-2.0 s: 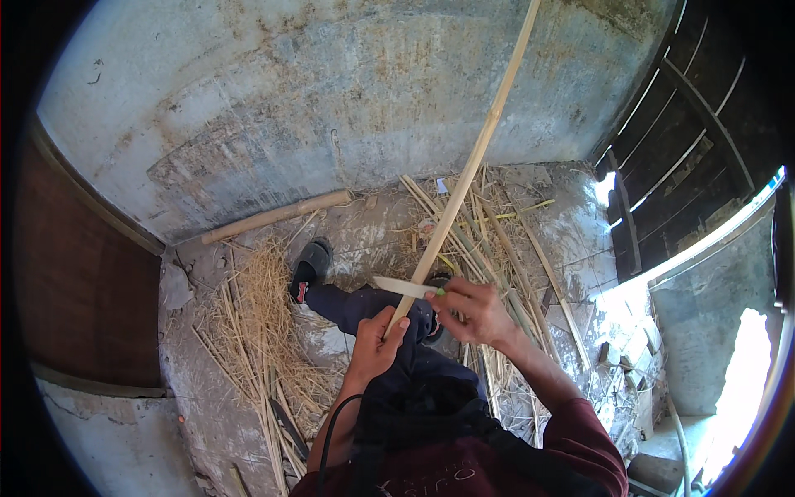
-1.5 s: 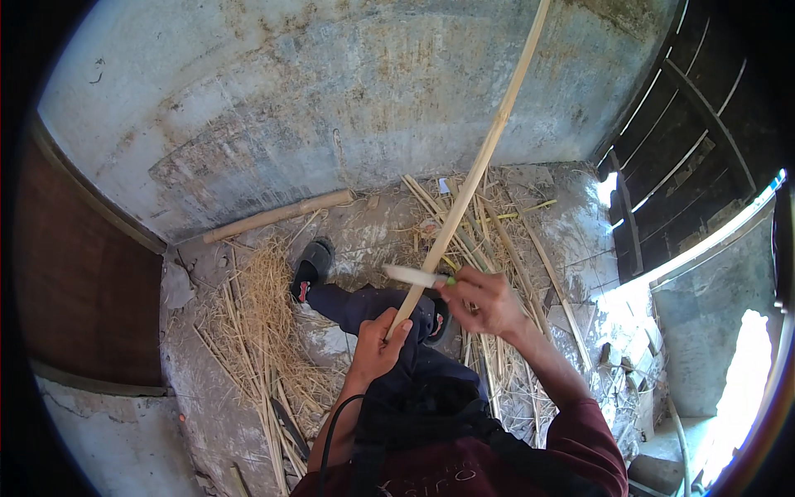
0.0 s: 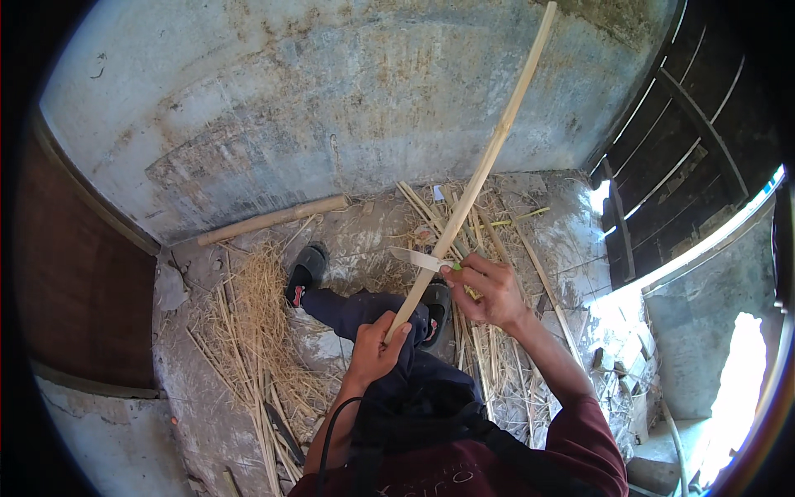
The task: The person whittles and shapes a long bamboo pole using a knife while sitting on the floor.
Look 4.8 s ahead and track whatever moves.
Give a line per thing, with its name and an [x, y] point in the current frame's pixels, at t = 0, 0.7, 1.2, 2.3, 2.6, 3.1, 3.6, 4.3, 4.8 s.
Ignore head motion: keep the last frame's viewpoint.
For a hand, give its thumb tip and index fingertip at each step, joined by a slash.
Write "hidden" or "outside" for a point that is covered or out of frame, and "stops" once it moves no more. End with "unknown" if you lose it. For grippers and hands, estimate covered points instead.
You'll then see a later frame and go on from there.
long pale bamboo strip: [479, 175] [478, 173] [480, 175] [475, 179] [480, 178] [480, 177] [481, 177] [487, 203] [468, 199]
knife with green handle: [434, 263] [442, 253] [446, 244] [489, 184] [499, 154] [480, 183] [505, 141] [544, 144] [526, 227]
right hand: [456, 286]/[446, 275] [461, 276]/[450, 266] [469, 262]/[461, 253] [508, 197]/[499, 189] [518, 171]/[511, 163] [510, 188]/[503, 185] [516, 160]/[519, 148] [540, 159]/[540, 157] [520, 231]/[507, 222]

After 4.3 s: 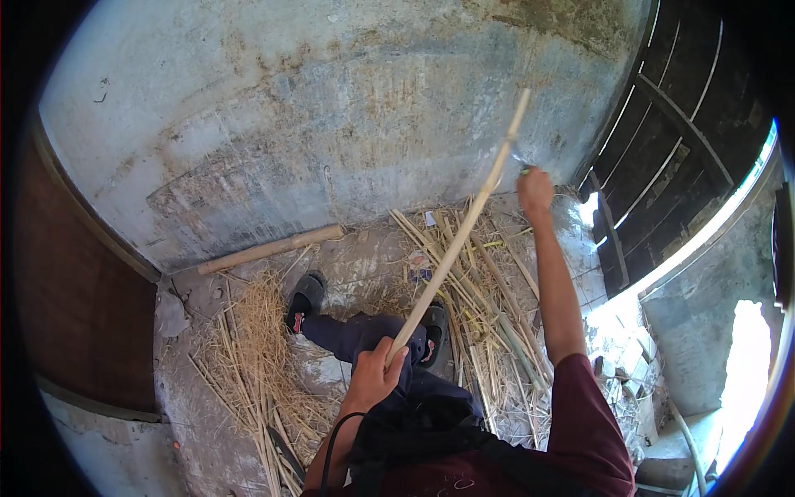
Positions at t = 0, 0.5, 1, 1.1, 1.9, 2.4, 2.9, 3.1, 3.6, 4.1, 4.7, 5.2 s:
long pale bamboo strip: [467, 225] [450, 223] [461, 228] [462, 230] [490, 232] [489, 232] [477, 227] [473, 231] [504, 252] [493, 152] [396, 247] [398, 320]
knife with green handle: [520, 163] [510, 244] [540, 257] [529, 260] [553, 211] [564, 216] [551, 272] [550, 278] [536, 256] [530, 157] [419, 236] [449, 285]
left hand: [404, 347]/[392, 354] [396, 343]/[388, 356] [401, 343]/[393, 354] [401, 346]/[393, 355] [409, 356]/[400, 357] [407, 356]/[399, 357] [406, 351]/[396, 359] [406, 353]/[395, 359] [409, 362]/[402, 364] [387, 330]/[378, 301] [346, 342]/[330, 330] [372, 353]/[363, 354]
right hand: [518, 178]/[518, 176] [504, 248]/[491, 241] [526, 256]/[518, 248] [513, 263]/[504, 254] [527, 201]/[526, 203] [553, 201]/[547, 201] [541, 277]/[542, 272] [537, 281]/[531, 274] [507, 258]/[503, 241] [496, 164]/[492, 137] [422, 245]/[422, 231] [443, 298]/[448, 269]

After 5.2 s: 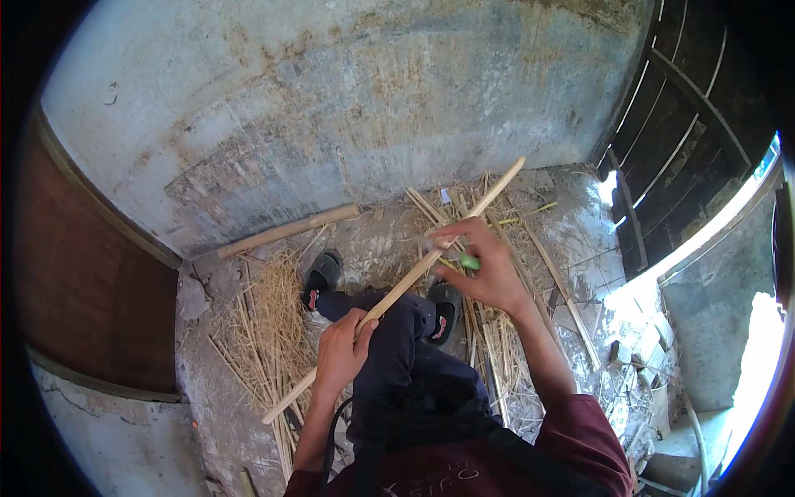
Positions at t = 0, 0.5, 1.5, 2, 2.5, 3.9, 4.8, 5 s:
long pale bamboo strip: [400, 288] [431, 265] stops
knife with green handle: [450, 253] [461, 291] [415, 299] [416, 297] [409, 300] stops
left hand: [375, 322]/[367, 323] [405, 317]/[409, 320] [409, 301]/[414, 303] [410, 300]/[415, 307] [404, 302]/[413, 312] [406, 305]/[410, 315] stops
right hand: [444, 267]/[449, 237] [469, 306]/[471, 290] [426, 314]/[422, 304] [430, 316]/[426, 308] [423, 319]/[419, 309] stops

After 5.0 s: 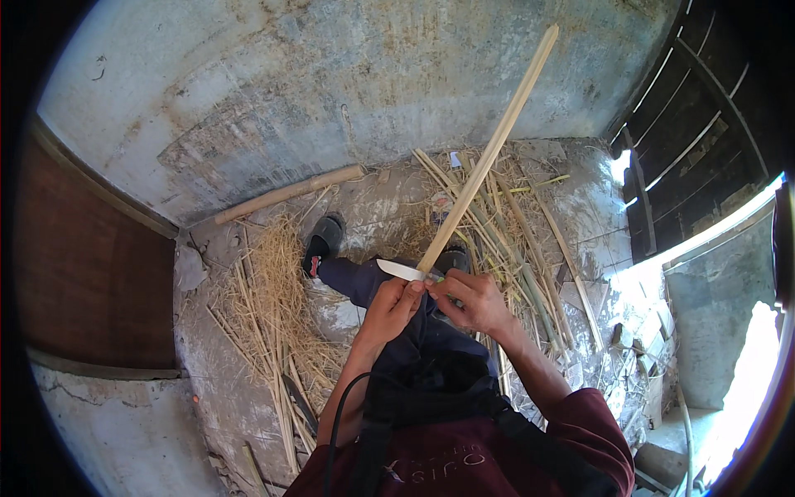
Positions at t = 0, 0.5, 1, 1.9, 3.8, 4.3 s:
knife with green handle: [419, 276] [420, 273] [426, 274] [426, 270] [431, 271] [433, 267]
right hand: [436, 293]/[434, 289] [442, 295]/[436, 284] [444, 293]/[438, 285] [448, 288]/[440, 280] [446, 289]/[441, 282] [453, 289]/[447, 277]

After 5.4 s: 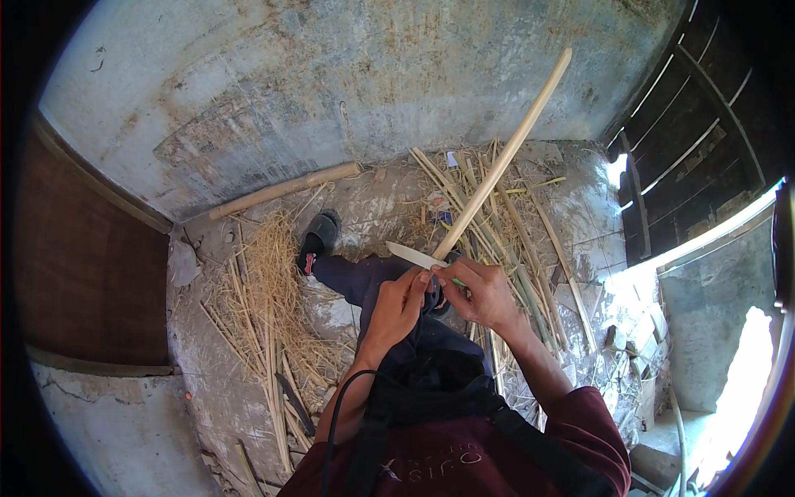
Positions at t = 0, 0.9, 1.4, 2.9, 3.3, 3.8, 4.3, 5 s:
knife with green handle: [430, 262] [450, 247] [552, 223] [453, 252] [434, 258] [475, 204] [456, 230] [435, 252]
left hand: [425, 274]/[430, 285] [426, 276]/[425, 290] [418, 277]/[430, 277] [427, 280]/[430, 280] [427, 284]/[427, 278] [424, 284]/[422, 279] [428, 283]/[426, 277] [431, 277]/[430, 268]
right hand: [445, 280]/[441, 274] [479, 262]/[470, 255] [553, 230]/[552, 224] [466, 266]/[467, 261] [452, 272]/[450, 266] [485, 223]/[486, 218] [468, 244]/[475, 226] [455, 260]/[449, 243]

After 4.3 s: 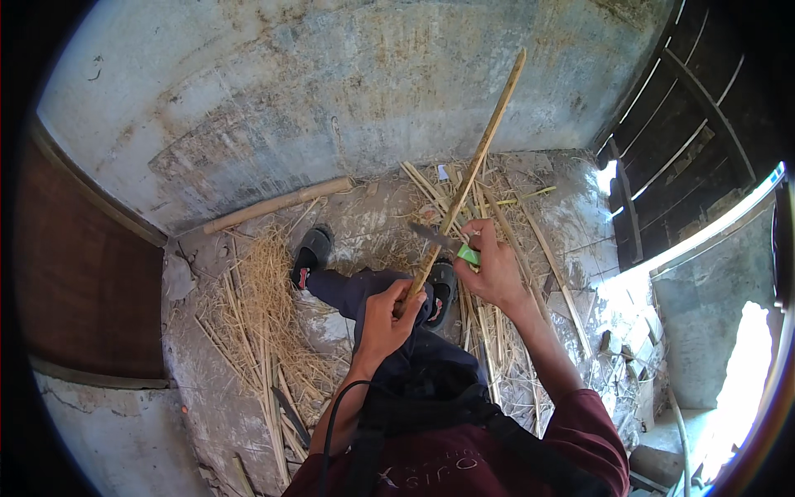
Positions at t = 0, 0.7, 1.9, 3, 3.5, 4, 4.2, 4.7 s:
knife with green handle: [447, 242] [428, 265] [421, 260] [422, 257] [454, 198] [446, 222] [461, 191] [459, 196]
left hand: [421, 295]/[419, 289] [424, 289]/[423, 280] [411, 278]/[414, 292] [410, 277]/[413, 292] [416, 284]/[414, 294] stops
right hand: [459, 256]/[466, 238] [447, 272]/[440, 255] [443, 281]/[433, 268] [451, 278]/[418, 266] [472, 226]/[448, 205] [469, 246]/[441, 228] [479, 215]/[458, 194] [483, 222]/[459, 205]

